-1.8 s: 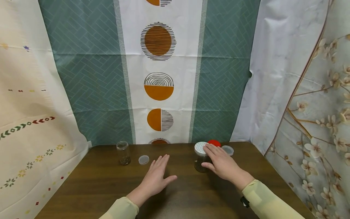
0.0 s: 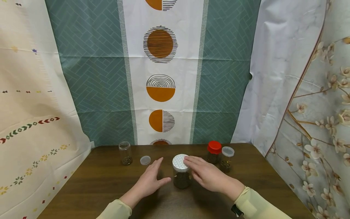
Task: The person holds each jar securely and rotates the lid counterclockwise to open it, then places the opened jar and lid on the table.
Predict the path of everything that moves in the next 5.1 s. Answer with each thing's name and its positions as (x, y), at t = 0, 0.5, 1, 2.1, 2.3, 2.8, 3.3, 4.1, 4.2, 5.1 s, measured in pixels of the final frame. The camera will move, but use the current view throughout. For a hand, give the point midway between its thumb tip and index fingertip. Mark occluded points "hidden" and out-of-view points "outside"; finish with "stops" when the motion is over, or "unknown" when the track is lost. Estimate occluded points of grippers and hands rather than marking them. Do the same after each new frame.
large clear jar with dried herbs: (182, 177) (179, 179) (176, 181) (173, 181) (173, 181) (172, 180) (171, 178) (173, 174) stops
white checkered lid: (181, 162) (178, 164) (175, 165) (173, 166) (173, 166) (174, 165) (176, 166) (180, 168) stops
left hand: (165, 169) (166, 171) (169, 172) (173, 175) (172, 175) (170, 175) (170, 175) (173, 177) stops
right hand: (186, 167) (182, 170) (179, 172) (178, 175) (178, 175) (179, 174) (181, 175) (179, 167) (178, 166) (177, 163)

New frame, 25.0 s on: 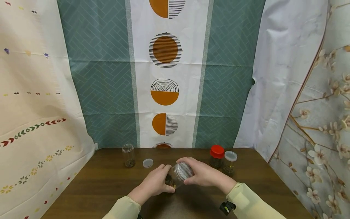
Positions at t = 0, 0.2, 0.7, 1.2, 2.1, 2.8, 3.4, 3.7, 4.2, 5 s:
large clear jar with dried herbs: (173, 177) (173, 177) (173, 177) (172, 176) (158, 174) (143, 174) (133, 174) (131, 173) (126, 172) (124, 171)
white checkered lid: (184, 171) (184, 170) (187, 170) (190, 168) (185, 169) (172, 172) (159, 176) (156, 176) (149, 177) (143, 179)
left hand: (172, 180) (172, 181) (171, 181) (168, 181) (156, 179) (140, 177) (131, 177) (128, 177) (123, 176) (120, 175)
right hand: (178, 173) (179, 172) (181, 170) (183, 168) (178, 170) (166, 173) (154, 177) (150, 177) (144, 179) (138, 180)

